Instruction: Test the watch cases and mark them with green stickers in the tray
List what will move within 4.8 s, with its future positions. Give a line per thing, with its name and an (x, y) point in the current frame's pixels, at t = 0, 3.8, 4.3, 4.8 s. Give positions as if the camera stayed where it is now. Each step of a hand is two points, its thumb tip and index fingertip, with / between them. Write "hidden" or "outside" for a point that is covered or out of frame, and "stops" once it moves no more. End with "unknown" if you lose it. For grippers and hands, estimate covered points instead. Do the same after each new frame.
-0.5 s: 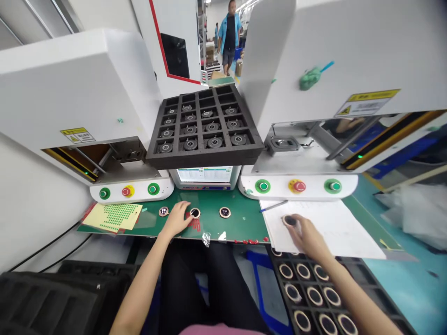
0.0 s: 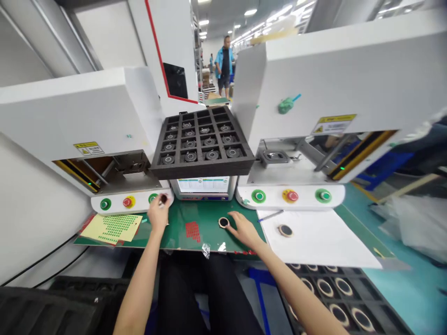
round gold-rimmed watch case: (163, 199) (133, 165) (128, 171) (128, 171)
round gold-rimmed watch case: (223, 222) (274, 150) (275, 157) (275, 157)
left hand: (170, 198)/(167, 194) (134, 164)/(132, 164) (157, 223)/(155, 219) (182, 288)/(175, 273)
right hand: (230, 225)/(228, 216) (270, 159)/(273, 155) (236, 278)/(234, 277) (216, 259)/(226, 270)

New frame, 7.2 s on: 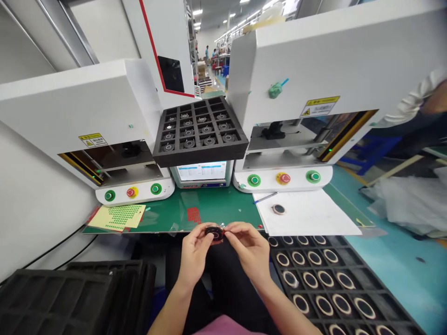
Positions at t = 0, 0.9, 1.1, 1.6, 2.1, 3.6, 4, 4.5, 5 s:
round gold-rimmed watch case: (214, 234) (216, 240) (213, 239) (210, 246) (211, 244) (167, 245) (183, 246) (191, 247) (195, 249)
clear protective film piece: hidden hidden hidden hidden hidden (207, 234) (202, 245) (213, 243) (206, 254)
left hand: (215, 232)/(217, 228) (216, 242)/(218, 236) (213, 242)/(216, 236) (206, 247)/(212, 242) (207, 248)/(213, 243) (169, 242)/(172, 240) (187, 242)/(191, 242) (183, 242)/(200, 241) (188, 245)/(203, 240)
right hand: (228, 233)/(231, 235) (227, 244)/(232, 239) (223, 242)/(225, 241) (217, 246)/(220, 245) (217, 244)/(220, 234) (202, 232)/(205, 240) (205, 248)/(207, 255) (217, 246)/(217, 254) (208, 259)/(206, 265)

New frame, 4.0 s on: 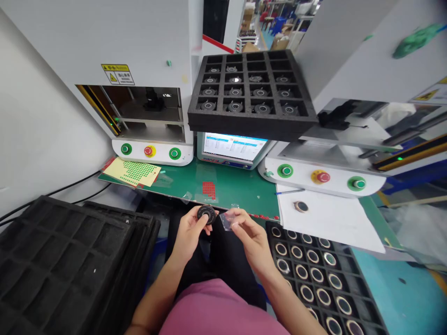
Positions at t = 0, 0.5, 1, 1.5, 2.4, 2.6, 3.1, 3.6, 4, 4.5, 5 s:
round gold-rimmed watch case: (206, 215) (218, 219) (224, 223) (225, 224) (222, 220) (230, 223) (323, 257) (396, 333) (388, 327) (374, 332) (374, 332)
clear protective film piece: (228, 220) (242, 221) (233, 229) (233, 228) (225, 223) (233, 225) hidden hidden hidden hidden hidden
left hand: (212, 213)/(213, 213) (210, 212)/(225, 214) (218, 217)/(231, 215) (224, 219)/(232, 217) (220, 218)/(226, 212) (229, 220)/(232, 215) (274, 247)/(261, 240) (271, 256)/(251, 259) (264, 254)/(249, 259) (249, 256)/(243, 259) (248, 257)/(243, 260)
right hand: (232, 223)/(232, 230) (247, 225)/(245, 233) (236, 236)/(232, 240) (235, 236)/(233, 241) (228, 226)/(238, 235) (230, 232)/(236, 217) (328, 261)/(322, 260) (390, 317)/(405, 324) (375, 315)/(387, 318) (344, 259)/(343, 257) (302, 198)/(307, 199)

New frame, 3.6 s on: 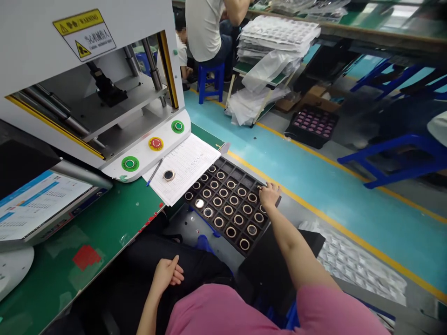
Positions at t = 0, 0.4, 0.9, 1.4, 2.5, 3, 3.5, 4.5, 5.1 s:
round gold-rimmed watch case: (168, 175) (168, 175) (168, 175) (171, 181) outside outside outside outside outside
clear protective film piece: hidden hidden hidden hidden (79, 298) (79, 298) (79, 298) (79, 298) (84, 316)
left hand: (186, 251)/(180, 271) (185, 251)/(181, 272) (183, 264)/(184, 269) (181, 268)/(183, 273) outside outside outside outside outside
right hand: (256, 185)/(260, 181) (254, 191)/(256, 186) (213, 195)/(213, 192) (164, 185)/(170, 179) outside outside outside (133, 260)/(137, 257) (101, 303)/(118, 293)

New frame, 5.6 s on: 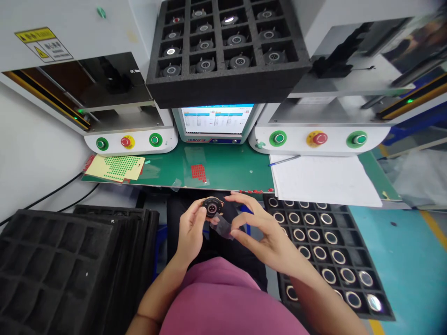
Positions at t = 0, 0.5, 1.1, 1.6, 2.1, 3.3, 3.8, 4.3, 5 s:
round gold-rimmed watch case: (212, 207) (215, 211) (213, 212) (225, 208) (349, 260) (359, 249) stops
empty black foam tray: (52, 270) (52, 270) (52, 270) (52, 270) (52, 270) (52, 270) (52, 270) (52, 270) outside
clear protective film piece: (224, 226) (218, 228) (214, 216) (236, 210) hidden hidden hidden hidden hidden
left hand: (208, 205)/(215, 203) (205, 206)/(220, 204) (210, 209)/(219, 205) (224, 205)/(227, 195) (252, 220)/(241, 230) (253, 218)/(239, 228) (254, 224)/(239, 236) (182, 260)/(187, 254) (176, 305)/(174, 301)
right hand: (231, 230)/(231, 235) (227, 231)/(224, 235) (221, 220)/(220, 224) (231, 214)/(235, 215) (339, 250)/(343, 251) (372, 250)/(381, 252) (260, 211)/(253, 212) (209, 233)/(211, 222) (214, 230)/(215, 222)

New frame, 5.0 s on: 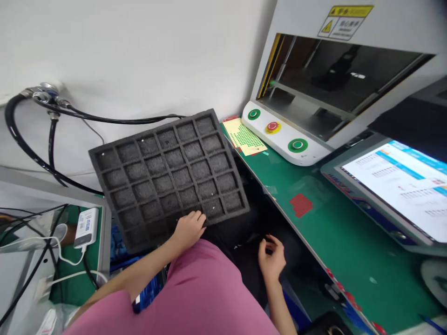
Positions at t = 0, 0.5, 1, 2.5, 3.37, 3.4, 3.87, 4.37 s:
empty black foam tray: (168, 175) (191, 210) hidden hidden hidden hidden hidden hidden
left hand: (203, 227)/(204, 224) (208, 215)/(206, 211) (216, 196)/(216, 196) (296, 223)/(315, 227) (298, 223)/(316, 230) (298, 223)/(316, 229) (307, 224)/(327, 229) (296, 227)/(321, 227)
right hand: (263, 238)/(267, 236) (264, 238)/(267, 235) (261, 235)/(265, 234) (319, 247)/(318, 246) (320, 244)/(312, 240) (320, 244)/(312, 239) (333, 238)/(326, 234) (329, 245)/(319, 239)

